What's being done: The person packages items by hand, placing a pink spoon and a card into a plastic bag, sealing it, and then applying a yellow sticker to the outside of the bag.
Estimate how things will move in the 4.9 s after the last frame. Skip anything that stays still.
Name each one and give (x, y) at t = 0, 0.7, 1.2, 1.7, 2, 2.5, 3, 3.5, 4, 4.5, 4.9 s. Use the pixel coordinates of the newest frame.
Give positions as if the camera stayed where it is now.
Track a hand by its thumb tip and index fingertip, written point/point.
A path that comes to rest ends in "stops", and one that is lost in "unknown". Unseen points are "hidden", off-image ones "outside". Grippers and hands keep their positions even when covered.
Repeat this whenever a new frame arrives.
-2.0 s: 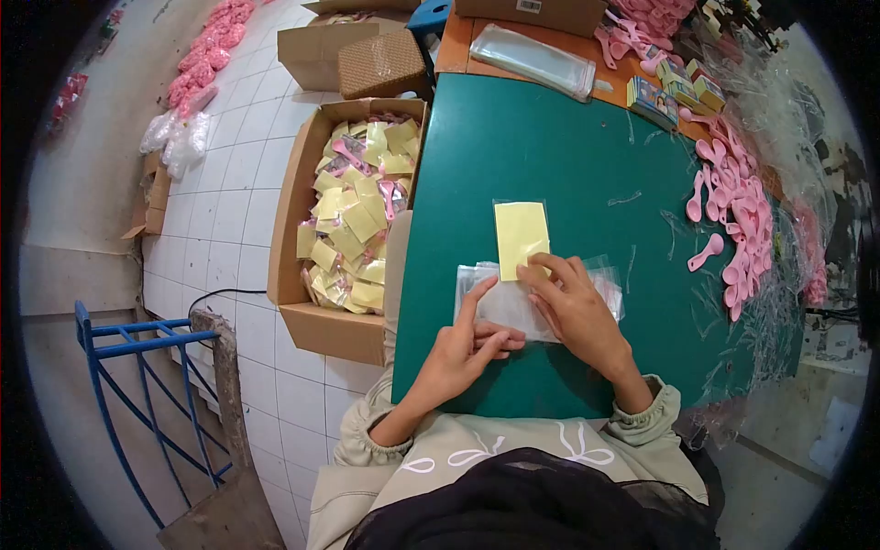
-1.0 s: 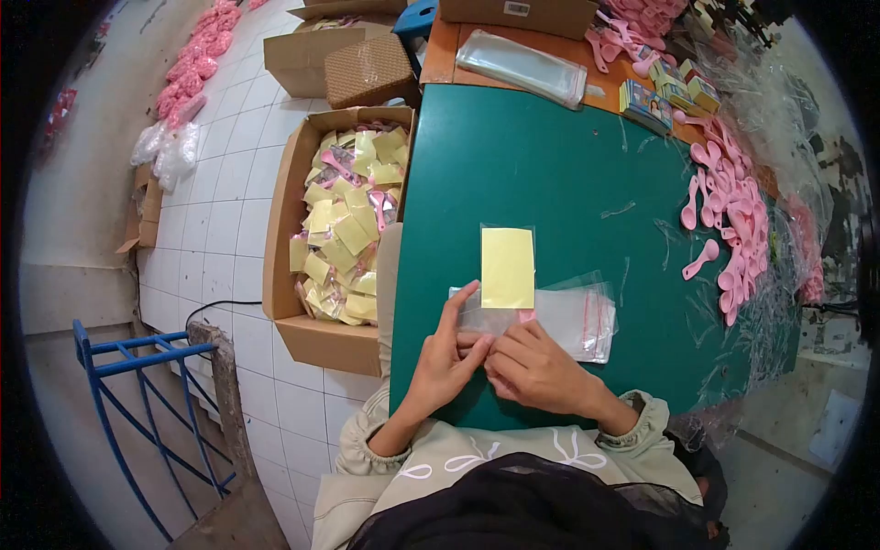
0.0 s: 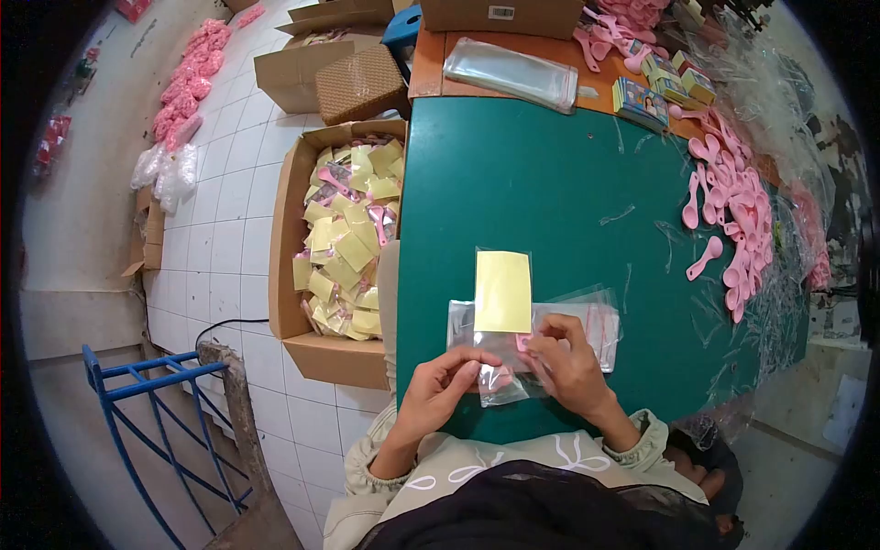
clear bag with yellow card and pink spoon: (503, 308) (504, 311) (501, 315) (332, 258) hidden hidden hidden hidden hidden hidden hidden
pink plastic spoon: (705, 257) (705, 257) (705, 257) (705, 258) (695, 272) (645, 288) (627, 295) (602, 312) (540, 303) (518, 292) (518, 294)
clear plastic bag: hidden hidden hidden (546, 333) (558, 330) (564, 304) (566, 305) (572, 323) (580, 281) (552, 259) (550, 272)
left hand: (477, 364)/(494, 355) (489, 364)/(483, 356) (484, 363)/(480, 331) (338, 295)/(321, 264) (567, 306)/(559, 288) (565, 299)/(559, 279) (567, 298)/(567, 271) (579, 310)/(589, 278) (551, 258)/(575, 270) (522, 240)/(548, 248) (534, 245)/(557, 255)
right hand: (524, 364)/(528, 340) (538, 347)/(541, 341) (540, 353)/(532, 322) (707, 275)/(703, 259) (711, 276)/(717, 260) (691, 281)/(690, 267) (670, 284)/(679, 267) (638, 292)/(650, 280) (674, 275)/(630, 220) (670, 105)/(679, 107) (664, 254)/(668, 236)

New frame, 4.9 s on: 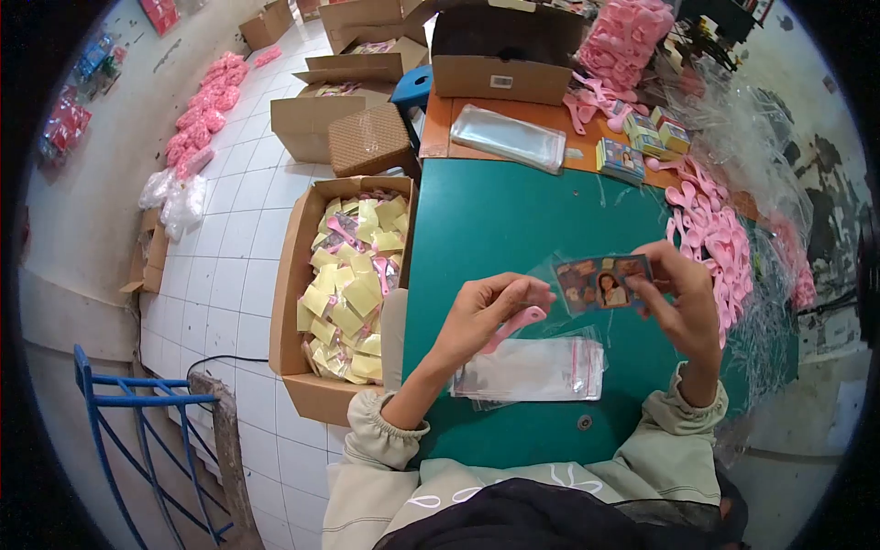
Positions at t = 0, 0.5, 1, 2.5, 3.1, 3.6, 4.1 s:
pink plastic spoon: (513, 326) (522, 350) (530, 373) hidden (514, 368) (515, 372) (527, 373)
clear plastic bag: (539, 302) (561, 343) (544, 358) (501, 345) (500, 354) (499, 357) (510, 368)
picture card with yellow back: (604, 282) (571, 340) (552, 348) (499, 327) (498, 333) (497, 335) (503, 343)
left hand: (525, 281)/(545, 291) (547, 331)/(558, 323) (499, 373)/(501, 321) (486, 405)/(468, 354) (484, 392)/(474, 349) (481, 398)/(499, 388) (490, 406)/(492, 388)
right hand: (631, 279)/(633, 264) (585, 342)/(594, 323) (577, 350)/(585, 347) (504, 420)/(507, 402) (536, 447)/(535, 432) (684, 292)/(684, 266) (538, 397)/(538, 387)

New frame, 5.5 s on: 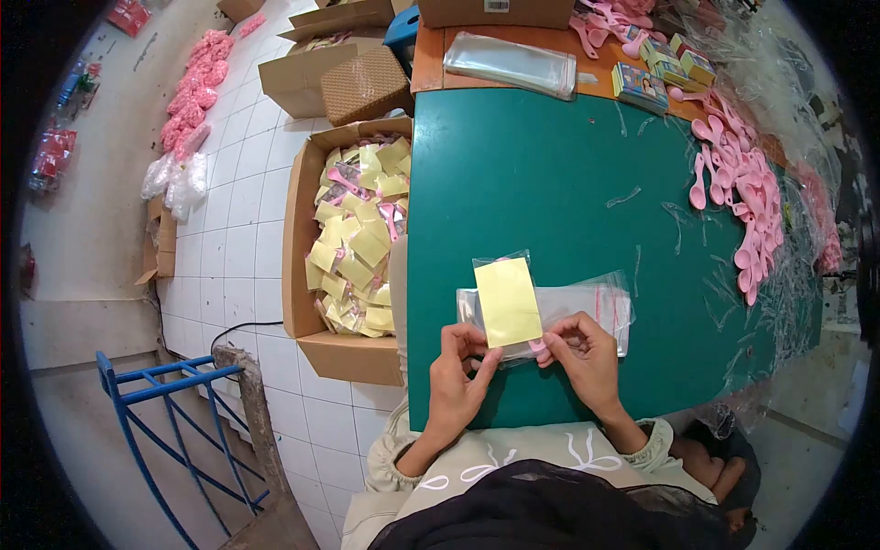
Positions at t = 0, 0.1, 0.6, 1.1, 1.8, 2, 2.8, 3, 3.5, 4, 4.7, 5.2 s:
clear plastic bag: (510, 309) (510, 310) (348, 271) hidden hidden hidden hidden hidden hidden hidden hidden hidden
picture card with yellow back: (509, 301) (509, 302) (347, 270) hidden hidden hidden hidden hidden hidden hidden hidden hidden
pink plastic spoon: (698, 183) (698, 183) (705, 177) (733, 165) (618, 305) (627, 295) (604, 292) (526, 312) (508, 295) (518, 329) (504, 403) (508, 395)
clear plastic bag: hidden hidden (556, 327) (556, 327) (560, 303) (562, 285) (569, 287) (549, 277) (538, 264) (551, 300) (551, 366) (551, 366)
picture card with yellow back: hidden hidden hidden hidden hidden hidden hidden hidden hidden (632, 267) (585, 342) (569, 349)
left hand: (496, 350)/(483, 335) (495, 353)/(488, 342) (352, 318)/(336, 291) (534, 303)/(527, 290) (567, 270)/(562, 258) (563, 272)/(556, 244) (558, 278)/(569, 272) (538, 255)/(554, 260) (489, 252)/(518, 252) (515, 268)/(540, 269) (530, 327)/(539, 320) (531, 329)/(536, 317)
right hand: (549, 335)/(550, 335) (554, 330)/(554, 322) (695, 189)/(698, 180) (726, 166)/(732, 150) (637, 276)/(642, 260) (654, 265)/(661, 253) (636, 266)/(659, 250) (601, 357)/(585, 278) (651, 91)/(662, 94) (659, 260)/(658, 232) (611, 336)/(616, 317) (590, 341)/(603, 325)

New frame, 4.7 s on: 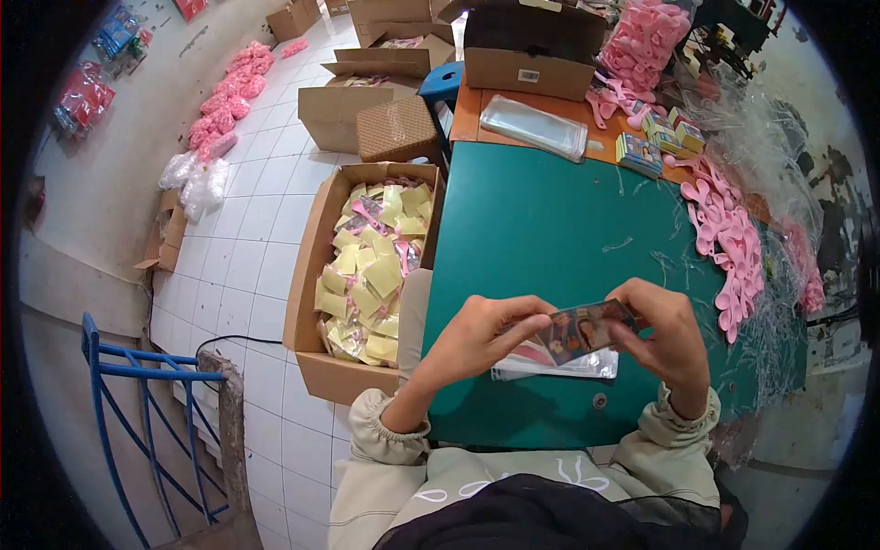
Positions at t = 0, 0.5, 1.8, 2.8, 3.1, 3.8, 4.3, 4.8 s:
pink plastic spoon: (529, 360) (528, 364) (535, 338) hidden hidden (539, 353) (539, 357) (536, 362)
clear plastic bag: (564, 340) (561, 347) (546, 328) (520, 316) (518, 318) (523, 335) (522, 341) (518, 330)
picture card with yellow back: (588, 329) (574, 340) (548, 319) (522, 298) (518, 302) (520, 313) (519, 317) (518, 321)
left hand: (545, 318)/(550, 318) (543, 325)/(546, 320) (506, 335)/(504, 278) (473, 364)/(475, 331) (484, 377)/(481, 334) (502, 365)/(506, 331) (501, 372)/(521, 363) (503, 384)/(497, 373)
right hand: (608, 325)/(612, 307) (591, 334)/(602, 319) (576, 327)/(590, 325) (514, 386)/(519, 369) (504, 393)/(509, 378) (608, 408)/(609, 393) (569, 380)/(571, 337) (551, 374)/(552, 364)

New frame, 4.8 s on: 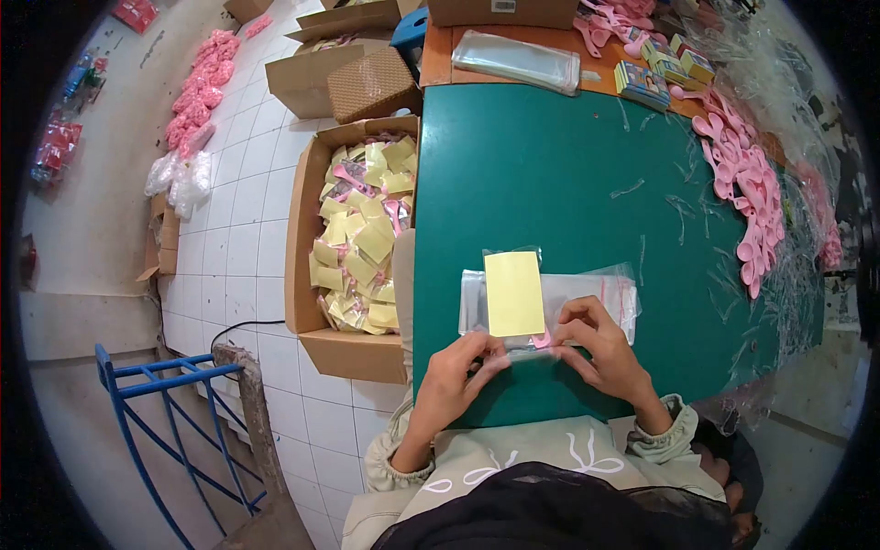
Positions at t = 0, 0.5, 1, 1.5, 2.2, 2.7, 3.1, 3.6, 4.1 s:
clear plastic bag: (516, 304) (514, 302) (514, 312) (324, 249) (336, 249) stops
picture card with yellow back: (514, 293) (512, 295) (513, 306) (324, 249) (336, 249) stops
pink plastic spoon: hidden hidden hidden hidden (716, 151) (664, 283) (634, 295) (653, 244) (637, 243)
clear plastic bag: hidden hidden hidden (566, 308) (566, 308) (564, 312) (563, 306) (557, 273) (555, 276)
left hand: (504, 365)/(496, 353) (502, 354)/(494, 344) (503, 361)/(499, 324) (326, 293)/(306, 275) (534, 290)/(535, 269) (579, 283)/(579, 264) (574, 272)/(569, 265) (571, 262)/(560, 243) (570, 264)/(568, 233)
right hand: (558, 350)/(558, 340) (551, 335)/(552, 333) (567, 339)/(554, 313) (723, 144)/(723, 137) (739, 146)/(743, 137) (697, 271)/(700, 255) (658, 279)/(669, 265) (695, 236)/(708, 227) (680, 231)/(693, 216)

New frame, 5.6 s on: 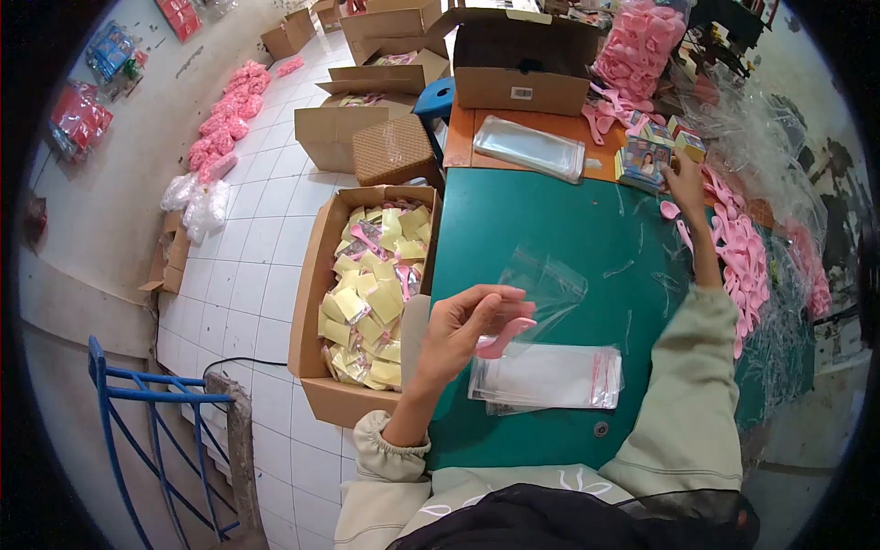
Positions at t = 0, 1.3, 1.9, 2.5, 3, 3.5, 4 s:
pink plastic spoon: (506, 335) (539, 367) (528, 404) (539, 413) (533, 390) (530, 398) (530, 398)
clear plastic bag: (533, 298) (562, 353) (545, 399) (545, 406) (509, 371) stops
picture card with yellow back: (646, 161) (576, 349) (551, 391) (545, 400) (505, 357) stops
left hand: (496, 294)/(518, 292) (548, 342)/(558, 329) (503, 402)/(505, 345) (498, 408)/(497, 351) (487, 423)/(485, 385) (485, 432)/(477, 394) (500, 425)/(473, 376)
right hand: (660, 163)/(664, 152) (602, 349)/(605, 335) (577, 396)/(599, 393) (575, 404)/(582, 398) (527, 444)/(529, 429) (514, 449)/(509, 440) (516, 453)/(514, 444)

